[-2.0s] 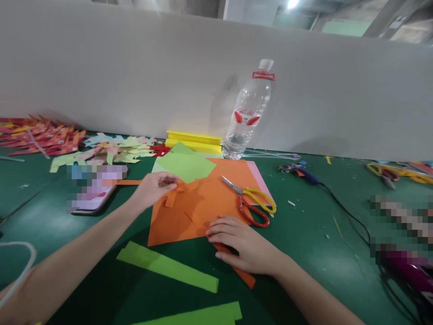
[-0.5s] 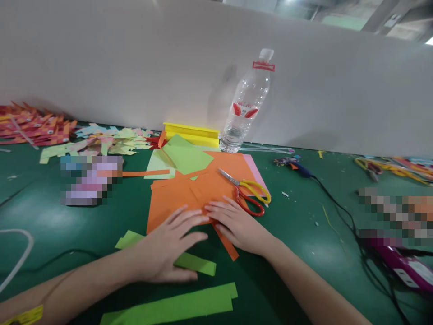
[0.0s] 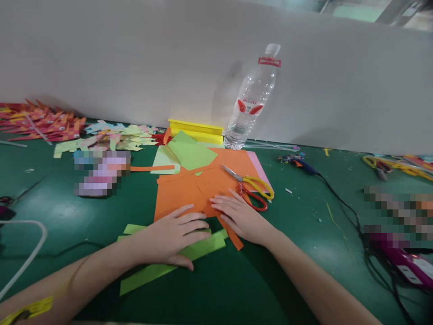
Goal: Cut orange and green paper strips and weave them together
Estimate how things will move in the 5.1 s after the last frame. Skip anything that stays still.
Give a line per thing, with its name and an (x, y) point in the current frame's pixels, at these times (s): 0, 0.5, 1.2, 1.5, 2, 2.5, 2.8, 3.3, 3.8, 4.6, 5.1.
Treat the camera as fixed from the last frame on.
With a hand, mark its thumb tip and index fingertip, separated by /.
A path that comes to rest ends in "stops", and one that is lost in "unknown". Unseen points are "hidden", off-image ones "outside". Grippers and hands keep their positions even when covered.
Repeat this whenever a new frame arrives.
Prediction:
flat orange paper strip: (229, 230) (230, 229) (225, 221) (225, 221) (225, 221) (225, 221) (225, 221) (225, 221) (216, 208) (210, 210) hidden
green paper strip: (175, 261) (178, 246) (171, 242) (170, 241) (216, 209) (229, 184) (214, 205) (207, 199) (203, 206) (204, 214) (203, 216)
green paper strip: (173, 266) (175, 253) (169, 246) (168, 245) (214, 211) (228, 185) (217, 203) (210, 196) (201, 202) stops
green paper strip: (169, 240) (168, 232) (169, 227) (168, 227) (174, 224) (173, 226) (172, 227) (172, 234) (177, 234) stops
green paper strip: (173, 235) (171, 227) (172, 222) (172, 222) (175, 221) (174, 224) (173, 224) (174, 231) (178, 233) stops
left hand: (196, 272)/(211, 239) (195, 239)/(203, 232) (193, 235)/(204, 234) (193, 236)/(204, 233) (192, 233)/(204, 228) (191, 234)/(195, 232) (191, 234)/(194, 235) (194, 237)/(203, 233) (185, 215)/(197, 199) (185, 214)/(197, 208) (188, 220)/(203, 211)
right hand: (224, 216)/(211, 208) (219, 229)/(209, 211) (217, 230)/(212, 225) (216, 227)/(218, 229) (240, 189)/(240, 190) (258, 180)/(262, 177) (240, 188)/(245, 182) (241, 206)/(240, 204) (231, 248)/(217, 248) (221, 228)/(219, 236) (214, 234)/(224, 236)

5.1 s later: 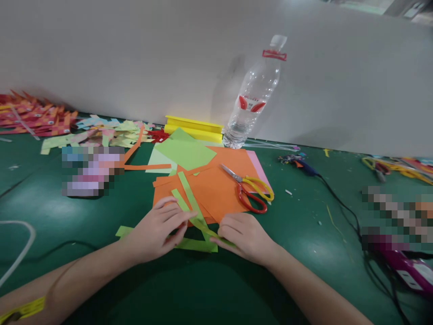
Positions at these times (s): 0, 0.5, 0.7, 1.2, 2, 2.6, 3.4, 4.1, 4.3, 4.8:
green paper strip: (201, 226) (201, 230) (198, 230) (202, 231) (203, 229) (207, 226) (202, 216) stops
left hand: (184, 224)/(201, 215) (187, 225)/(196, 225) (188, 226)/(193, 228) (191, 250)/(194, 247) (194, 247)/(191, 243) (186, 223)/(189, 229) (182, 215)/(186, 212) stops
right hand: (212, 239)/(223, 241) (212, 242)/(213, 238) (212, 241)/(213, 237) (215, 234)/(215, 233) (218, 223)/(219, 228) (214, 227)/(213, 218) (215, 223)/(215, 218) (219, 217)/(218, 219) stops

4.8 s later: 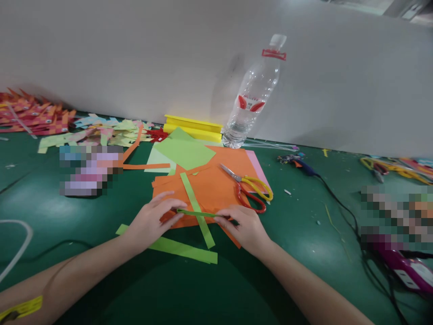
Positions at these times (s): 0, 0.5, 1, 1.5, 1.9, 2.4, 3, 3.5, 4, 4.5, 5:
green paper strip: (198, 214) (198, 214) (198, 213) (199, 213) (199, 214) (199, 214) (198, 214) (199, 208) (180, 192) (187, 197) (191, 203)
green paper strip: (197, 209) (197, 209) (197, 209) (197, 209) (197, 209) (197, 209) (197, 209) (197, 209) (197, 209) (199, 204) (224, 207)
left hand: (182, 214)/(184, 210) (182, 213)/(183, 213) (182, 212)/(180, 211) (181, 211)/(180, 213) (182, 212)/(180, 214) (183, 212)/(179, 216) (181, 211)/(177, 216) (179, 206)/(176, 211) (166, 192)/(167, 187) (181, 215)/(190, 208) (185, 226)/(192, 218)
right hand: (217, 218)/(216, 219) (218, 218)/(216, 220) (217, 219)/(216, 221) (217, 219)/(216, 220) (218, 218)/(217, 221) (218, 218)/(217, 221) (217, 217)/(216, 222) (221, 213)/(220, 216) (206, 245)/(197, 222) (213, 224)/(208, 212) (236, 200)/(240, 187)

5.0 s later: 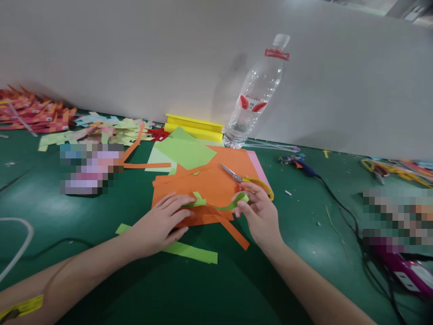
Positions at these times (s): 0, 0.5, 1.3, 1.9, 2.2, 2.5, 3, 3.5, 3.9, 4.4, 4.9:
green paper strip: (225, 208) (238, 213) (258, 226) (220, 199) (211, 205) (221, 213) (230, 222) (211, 220) (210, 224) (213, 229) (212, 233)
left hand: (186, 226)/(193, 218) (185, 222)/(193, 207) (183, 222)/(194, 210) (183, 230)/(199, 219) (183, 238)/(202, 231) (183, 240)/(203, 236) (181, 234)/(204, 226) (183, 234)/(201, 228) (183, 232)/(198, 231) (182, 241)/(203, 236) (182, 243)/(201, 241)
right hand: (238, 201)/(241, 187) (258, 183)/(254, 181) (252, 185)/(252, 192) (239, 192)/(237, 181) (238, 203)/(228, 187) (249, 215)/(226, 201) (239, 226)/(235, 218) (225, 224)/(222, 220) (220, 226)/(217, 220) (215, 229)/(213, 223) (213, 234)/(209, 223)

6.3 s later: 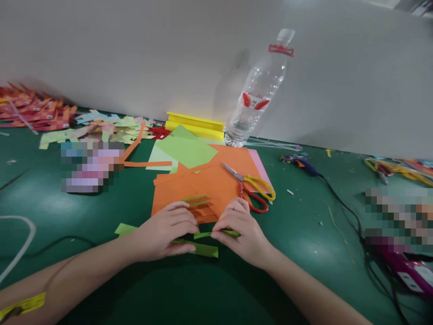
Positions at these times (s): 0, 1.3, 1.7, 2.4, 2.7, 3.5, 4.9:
green paper strip: (212, 235) (205, 212) stops
left hand: (197, 248)/(199, 236) (186, 215)/(187, 217) (186, 215)/(186, 216) (185, 214)/(185, 217) stops
right hand: (211, 233)/(216, 237) (220, 212)/(221, 211) (221, 211)/(221, 212) (221, 212)/(221, 212) (221, 212)/(220, 212) (221, 213)/(219, 210) (223, 210)/(225, 213)

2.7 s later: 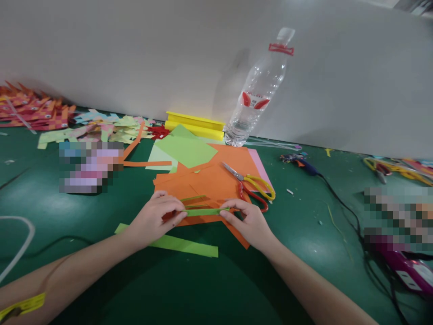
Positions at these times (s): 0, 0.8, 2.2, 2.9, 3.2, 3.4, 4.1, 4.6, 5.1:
green paper strip: (204, 212) (204, 212) (203, 210) (223, 194) stops
green paper strip: (167, 243) (167, 243) (167, 243) (167, 243) (167, 243) (169, 242) (171, 234) stops
green paper strip: (169, 240) (169, 240) (169, 240) (169, 240) (169, 240) (171, 240) (172, 232) stops
left hand: (185, 214)/(183, 218) (185, 213)/(185, 217) (183, 212)/(181, 217) (178, 210)/(183, 213) (184, 219)/(188, 224) (184, 219)/(188, 224) (189, 244)/(199, 237) (194, 247)/(199, 235) (194, 247)/(196, 236)
right hand: (221, 212)/(220, 212) (221, 212)/(219, 209) (223, 210)/(224, 212) (234, 200)/(231, 202) (208, 253)/(209, 237) (210, 255)/(210, 241) (216, 254)/(216, 244) (213, 259)/(209, 245) (211, 252)/(205, 237)

